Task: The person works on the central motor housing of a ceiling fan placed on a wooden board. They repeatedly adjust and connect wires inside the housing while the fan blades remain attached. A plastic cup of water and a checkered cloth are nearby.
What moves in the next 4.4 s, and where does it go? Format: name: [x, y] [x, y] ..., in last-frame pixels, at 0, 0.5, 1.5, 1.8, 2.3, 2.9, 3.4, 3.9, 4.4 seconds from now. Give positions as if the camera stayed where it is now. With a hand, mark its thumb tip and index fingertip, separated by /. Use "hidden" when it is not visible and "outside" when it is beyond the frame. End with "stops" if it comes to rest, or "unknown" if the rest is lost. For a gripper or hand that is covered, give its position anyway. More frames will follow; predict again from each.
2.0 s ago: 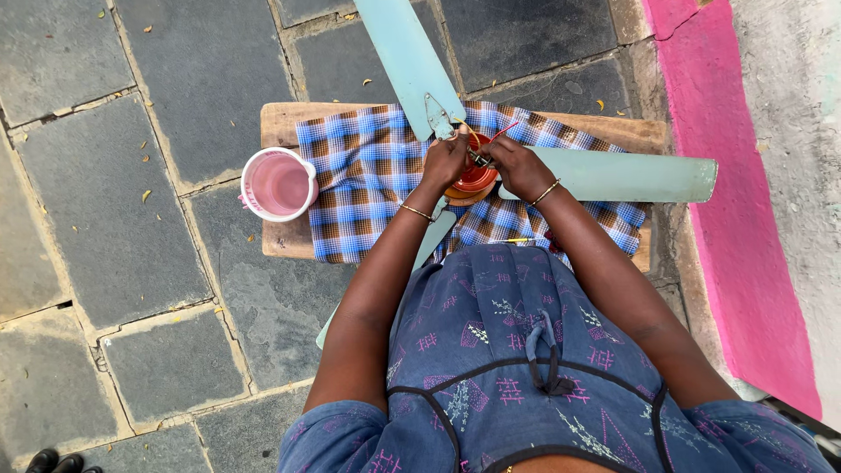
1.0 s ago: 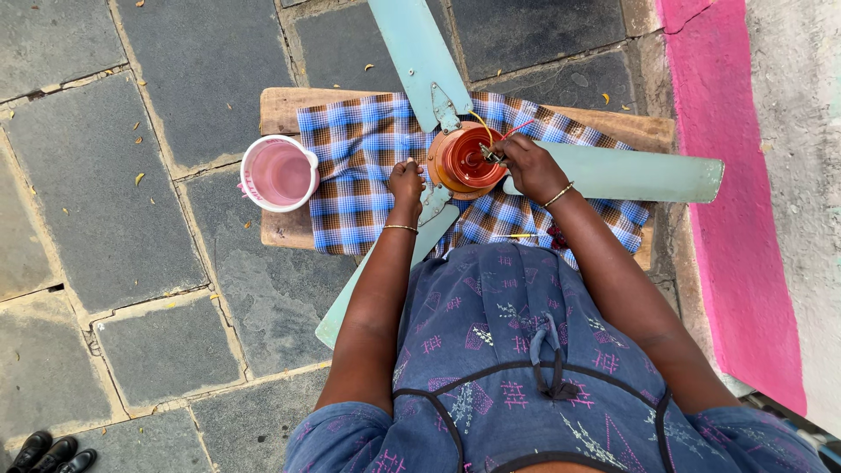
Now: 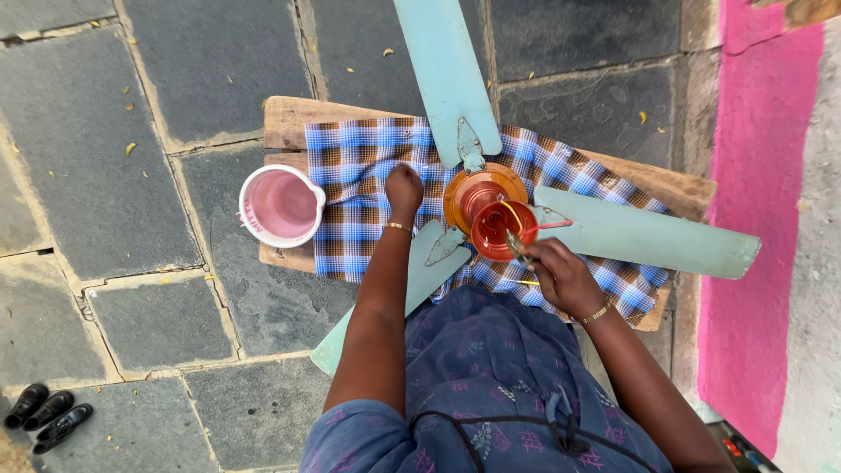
ceiling fan downrod with red canopy and wires: [503, 230] [506, 243] [513, 240] [522, 236] [514, 230] stops
left hand: [413, 173]/[412, 174] [403, 147]/[405, 140] [519, 237]/[527, 229] [522, 217]/[519, 216] [512, 213]/[519, 206] [516, 205]/[512, 203] [509, 181]/[503, 196] [508, 212]/[509, 208] [514, 204]/[507, 204]
right hand: [534, 264]/[525, 249] [544, 296]/[526, 279] [545, 272]/[535, 258] [553, 265]/[541, 254] [546, 251]/[534, 243] [544, 249]/[532, 239] [537, 252]/[530, 242] stops

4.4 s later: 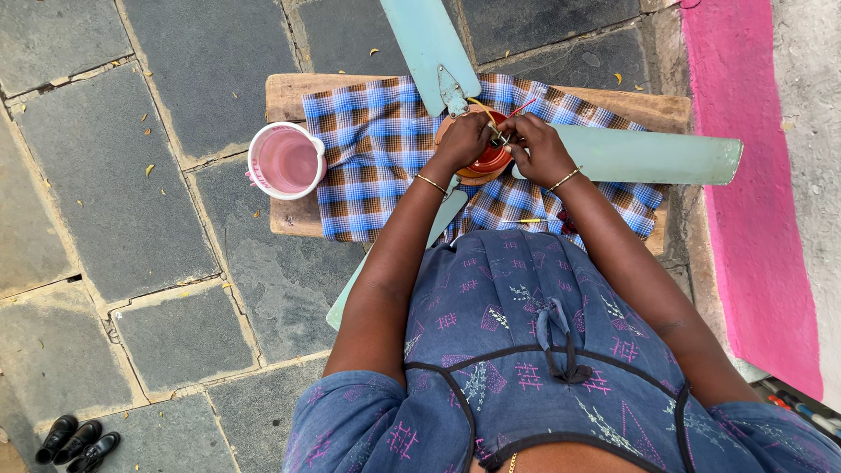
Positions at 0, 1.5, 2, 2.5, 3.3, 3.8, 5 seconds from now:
left hand: [491, 127]/[486, 132] [487, 123]/[486, 135] [486, 131]/[483, 131] [485, 138]/[480, 130] [482, 138]/[482, 130] [469, 122]/[471, 142] [483, 139]/[480, 130]
right hand: [511, 147]/[503, 126] [493, 134]/[505, 128] stops

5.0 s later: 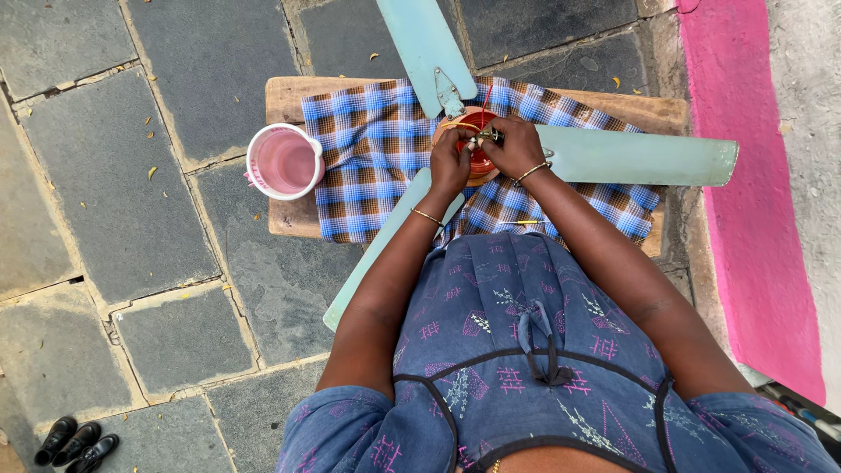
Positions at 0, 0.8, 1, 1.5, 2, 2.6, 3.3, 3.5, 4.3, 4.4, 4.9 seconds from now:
left hand: [472, 145]/[469, 136] [476, 138]/[473, 132] [474, 129]/[474, 132] [461, 130]/[459, 132] [471, 134]/[472, 138] stops

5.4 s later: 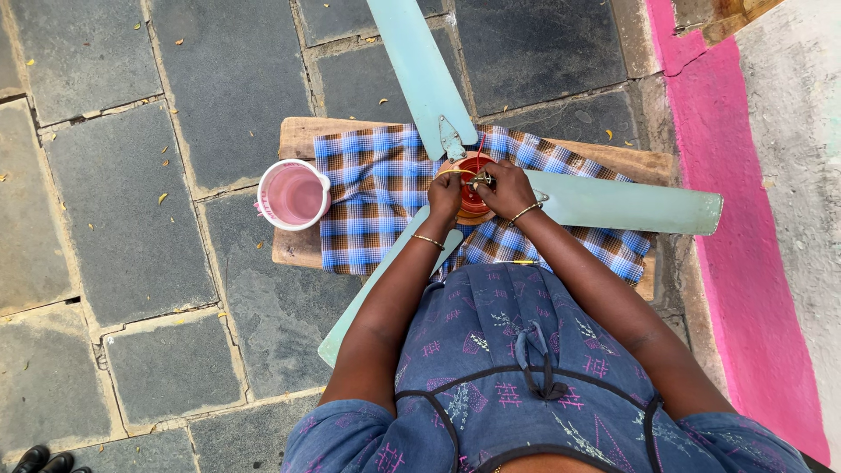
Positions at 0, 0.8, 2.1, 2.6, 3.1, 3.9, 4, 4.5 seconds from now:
right hand: [478, 186]/[486, 178] [490, 184]/[486, 169] [485, 177]/[479, 168] [486, 179]/[477, 172] [487, 177]/[478, 171] [493, 175]/[490, 167] [492, 174]/[493, 168] [484, 176]/[489, 169]

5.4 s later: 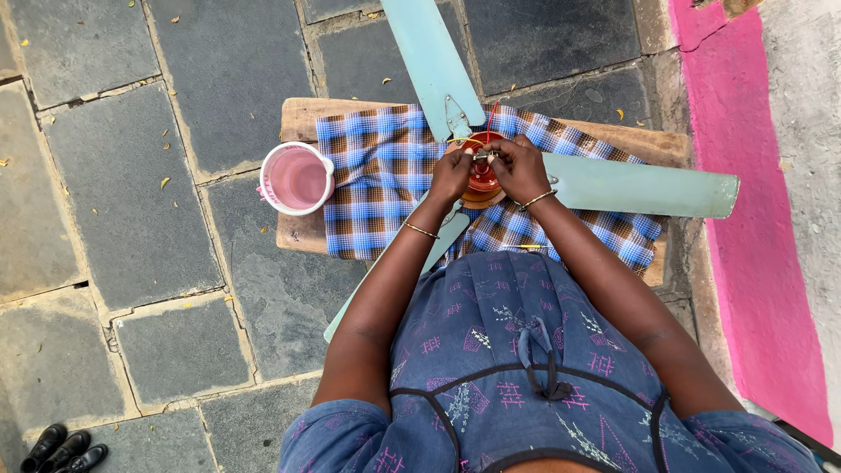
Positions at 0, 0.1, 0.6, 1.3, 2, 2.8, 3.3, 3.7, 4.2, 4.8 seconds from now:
ceiling fan downrod with red canopy and wires: [484, 162] [483, 160] [484, 161] [484, 162] [482, 163] [482, 165] [480, 168] [481, 174] [477, 183] [476, 183]
small metal bolt: [482, 155] [481, 155] [482, 156] [484, 154] [491, 155] [490, 156] [494, 159] [494, 165] stops
left hand: [469, 150]/[477, 164] [471, 153]/[477, 161] [474, 151]/[473, 161] [475, 153]/[475, 165] [478, 148]/[481, 161] [474, 149]/[479, 157] [460, 186]/[465, 177] [469, 183]/[467, 181] [466, 201]/[470, 193] [461, 214]/[472, 199]
right hand: [492, 159]/[489, 149] [490, 159]/[488, 149] [491, 159]/[490, 150] [494, 157]/[492, 148] [486, 166]/[487, 147] [490, 165]/[488, 147] [486, 168]/[486, 149] [486, 176]/[489, 157] stops

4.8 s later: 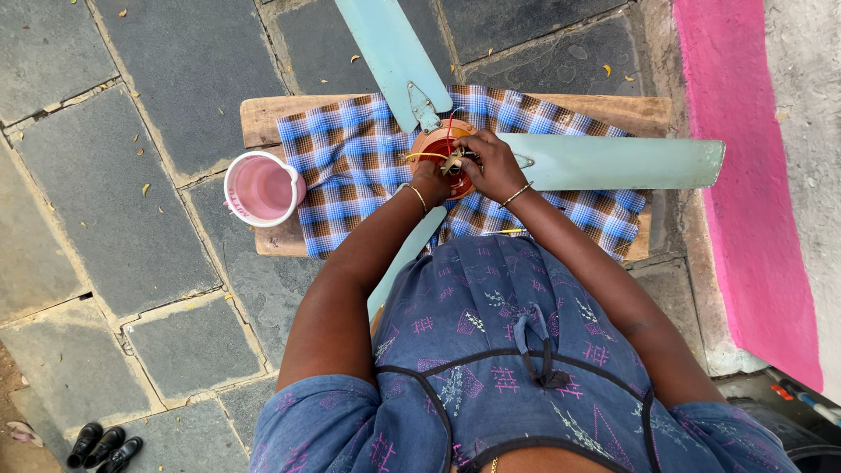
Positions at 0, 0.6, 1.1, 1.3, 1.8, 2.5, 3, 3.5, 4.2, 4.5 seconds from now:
ceiling fan downrod with red canopy and wires: [451, 166] [452, 160] [448, 156] stops
left hand: [441, 195]/[452, 177] [427, 174]/[431, 167] [445, 166]/[445, 151] [446, 163]/[445, 148] [442, 153]/[445, 148] [441, 154]/[441, 147] [440, 151]/[440, 145] [440, 146]/[442, 138] [412, 158]/[423, 144] [417, 157]/[412, 151]
right hand: [460, 162]/[457, 143] [460, 159]/[458, 135] [459, 163]/[450, 137] [467, 161]/[453, 139] [474, 159]/[464, 140] [459, 169]/[462, 133] [459, 170]/[458, 141] [448, 164]/[438, 149] [456, 155]/[451, 144] [456, 154]/[451, 143]

